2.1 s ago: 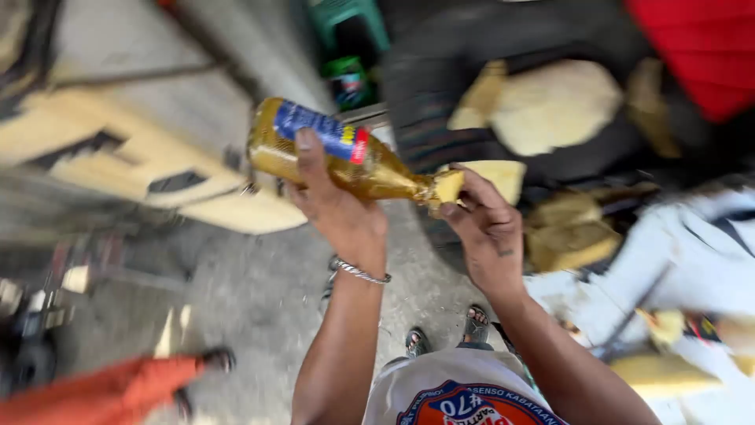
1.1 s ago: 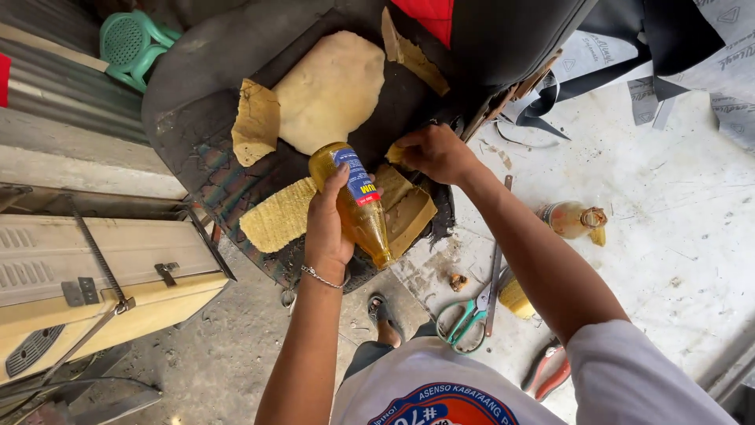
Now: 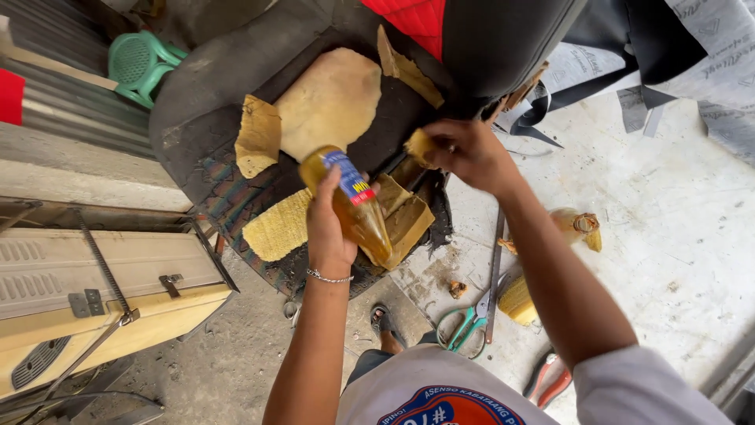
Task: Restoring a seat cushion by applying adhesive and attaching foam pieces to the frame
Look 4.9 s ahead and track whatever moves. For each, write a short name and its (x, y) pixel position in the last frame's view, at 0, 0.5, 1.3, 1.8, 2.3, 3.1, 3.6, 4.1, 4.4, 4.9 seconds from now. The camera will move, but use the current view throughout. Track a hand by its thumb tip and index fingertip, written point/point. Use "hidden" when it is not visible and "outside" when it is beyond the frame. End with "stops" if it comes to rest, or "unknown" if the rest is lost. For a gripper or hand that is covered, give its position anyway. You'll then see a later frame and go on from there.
amber glue bottle with blue label: (347, 201) (273, 156) (289, 148) (386, 224) (388, 226) (300, 174) (362, 200) (358, 199) (308, 151) (274, 146)
small glue-soaked foam applicator: (421, 146) (410, 185) (436, 177) (427, 200) (429, 194) (406, 205) (410, 189) (427, 162) (416, 184) (390, 188)
left hand: (342, 166)/(345, 167) (243, 125)/(201, 156) (275, 130)/(240, 123) (393, 196)/(357, 191) (394, 204)/(363, 191) (271, 139)/(254, 169) (354, 164)/(341, 181) (343, 165)/(337, 181) (278, 123)/(251, 145) (250, 129)/(219, 121)
right hand: (429, 156)/(421, 138) (402, 197)/(409, 178) (441, 188)/(431, 170) (439, 207)/(426, 194) (437, 197)/(430, 198) (401, 216)/(402, 201) (415, 189)/(403, 184) (434, 168)/(424, 155) (413, 204)/(417, 181) (387, 205)/(392, 178)

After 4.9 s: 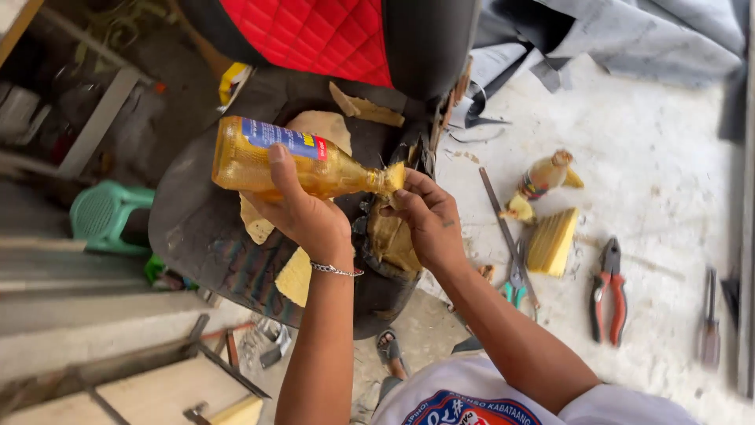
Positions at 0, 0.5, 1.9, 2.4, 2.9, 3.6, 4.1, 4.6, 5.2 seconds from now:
amber glue bottle with blue label: (295, 162) (285, 159) hidden hidden (331, 213) (326, 88) (365, 149) (366, 187) (361, 190)
small glue-soaked foam applicator: (394, 177) (398, 196) (445, 216) (454, 246) (431, 228) (414, 208) (437, 219) (410, 190) (394, 217)
left hand: (280, 138)/(238, 167) (289, 149)/(234, 125) unknown
right hand: (397, 190)/(391, 170) (389, 213)/(399, 187) (436, 229)/(462, 205) (441, 260)/(481, 237) (420, 240)/(451, 220) (402, 218)/(431, 203) (429, 226)/(447, 205) (416, 193)/(414, 191) (408, 197)/(406, 197)

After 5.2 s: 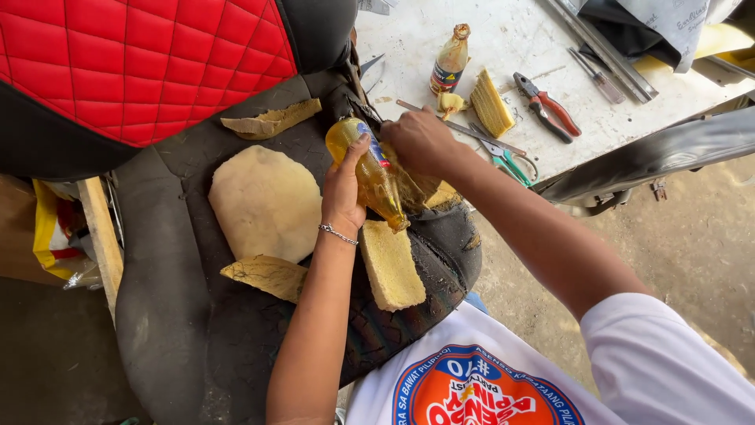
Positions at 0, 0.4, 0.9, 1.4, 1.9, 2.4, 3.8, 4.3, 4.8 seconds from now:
amber glue bottle with blue label: (366, 169) (364, 166) (331, 89) (327, 74) (332, 35) (286, 76) (365, 199) (365, 193) (343, 160)
small glue-soaked foam applicator: (403, 172) (416, 191) (415, 140) (415, 137) (422, 125) (401, 127) hidden hidden (448, 99)
rectangular ribbed yellow foam piece: (392, 264) (392, 264) (392, 264) (392, 264) (392, 264) (392, 264) (392, 264) (392, 264) (410, 233)
left hand: (369, 129)/(366, 140) (367, 134)/(365, 141) (337, 41)/(269, 61) (346, 47)/(245, 43) (355, 13)/outside (305, 47)/(209, 66) (341, 186)/(334, 183) (334, 179)/(332, 176) (298, 155)/(307, 129)
right hand: (398, 147)/(394, 150) (420, 185)/(410, 189) (412, 157)/(413, 137) (418, 147)/(416, 127) (429, 135)/(430, 111) (407, 131)/(400, 112) (401, 184)/(397, 185) (423, 188)/(408, 184) (455, 107)/(445, 85)

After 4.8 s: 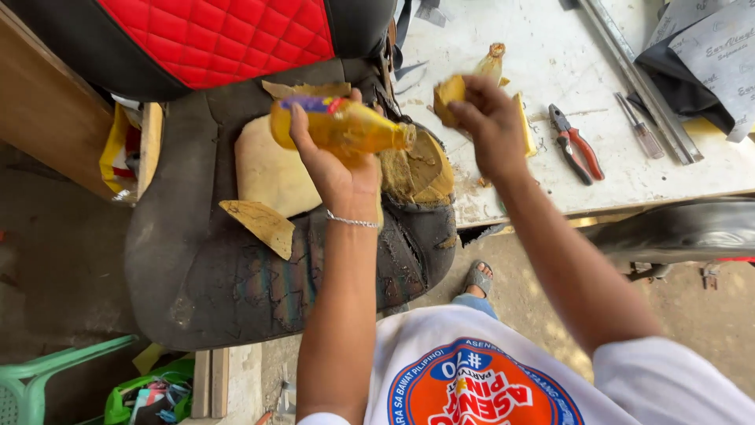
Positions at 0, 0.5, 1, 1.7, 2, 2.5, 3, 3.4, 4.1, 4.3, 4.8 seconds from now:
amber glue bottle with blue label: (336, 126) (311, 90) (282, 46) (273, 44) (290, 34) (240, 0) (219, 36) (371, 182) (359, 189) (350, 192) (338, 151)
small glue-soaked foam applicator: (449, 99) (417, 135) (373, 116) (372, 112) (373, 105) (364, 106) (357, 114) (401, 128) (411, 150) (408, 145) (417, 118)
rectangular ribbed yellow foam piece: (379, 207) hidden hidden hidden hidden (324, 96) (309, 100) (288, 126) stops
left hand: (293, 108)/(315, 94) (298, 56)/(264, 57) (286, 20)/(212, 8) (312, 25)/(203, 23) (346, 20)/(224, 11) outside outside (356, 157)/(357, 158) (338, 162)/(345, 158) (330, 164)/(338, 161) (309, 126)/(317, 129)
right hand: (453, 107)/(450, 86) (422, 146)/(424, 123) (379, 124)/(380, 103) (377, 119)/(380, 108) (374, 117)/(374, 100) (374, 116)/(377, 94) (370, 120)/(365, 103) (404, 127)/(393, 120) (415, 157)/(414, 160) (408, 142)/(402, 142) (418, 131)/(419, 108)

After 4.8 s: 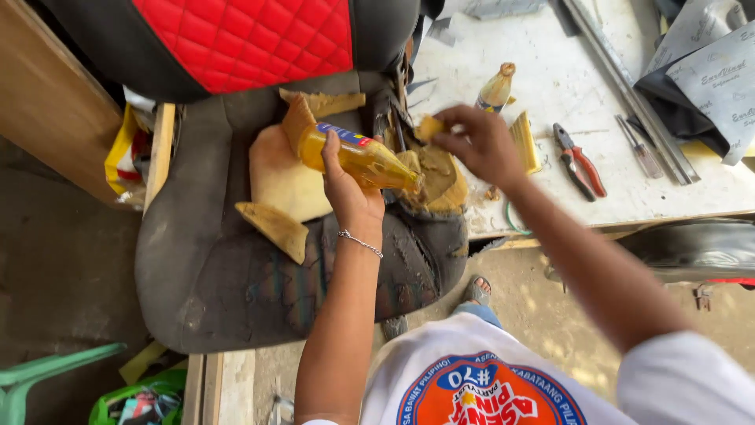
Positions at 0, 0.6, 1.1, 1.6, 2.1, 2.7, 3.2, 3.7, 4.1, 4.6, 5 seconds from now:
amber glue bottle with blue label: (354, 157) (493, 97) (476, 124) (453, 136) (439, 116) (454, 109) stops
small glue-soaked foam applicator: (429, 129) (553, 132) (518, 155) (473, 184) (455, 166) (475, 147) stops
left hand: (330, 130)/(333, 135) (491, 55)/(477, 83) (472, 91)/(461, 118) (464, 109)/(433, 129) (451, 106)/(432, 111) (488, 63)/(463, 65) (307, 259)/(299, 245) (230, 306)/(208, 291) (212, 278)/(203, 271) (227, 219)/(214, 206) (409, 177)/(401, 153)
right hand: (432, 140)/(434, 119) (581, 127)/(570, 117) (549, 146)/(544, 137) (508, 170)/(521, 149) (613, 194)/(602, 195) (609, 194)/(605, 190) (498, 257)/(492, 254) (435, 259)/(468, 237) (428, 255)/(465, 222) (444, 167)/(456, 155) (439, 164)/(446, 151)

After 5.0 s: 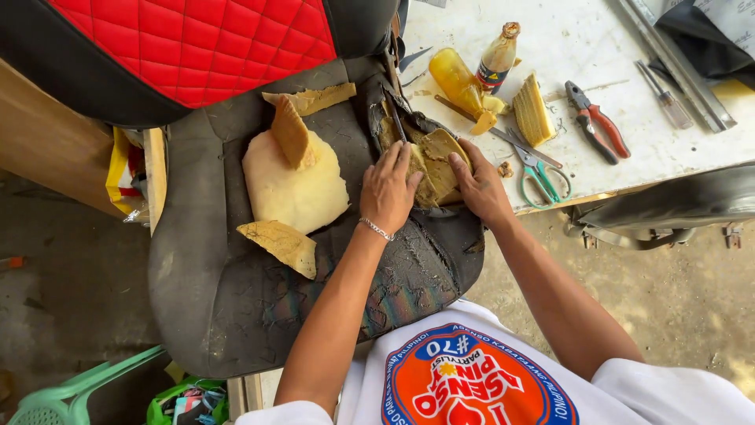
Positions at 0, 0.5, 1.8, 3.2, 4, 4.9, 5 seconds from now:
left hand: (420, 170)/(409, 144) (416, 174)/(404, 143) (411, 175)/(397, 143) (411, 175)/(378, 144) stops
right hand: (450, 152)/(457, 135) (447, 156)/(454, 135) (496, 170)/(482, 141) (480, 235)/(483, 204) (457, 210)/(485, 155) (448, 217)/(472, 161) (447, 217)/(472, 160)

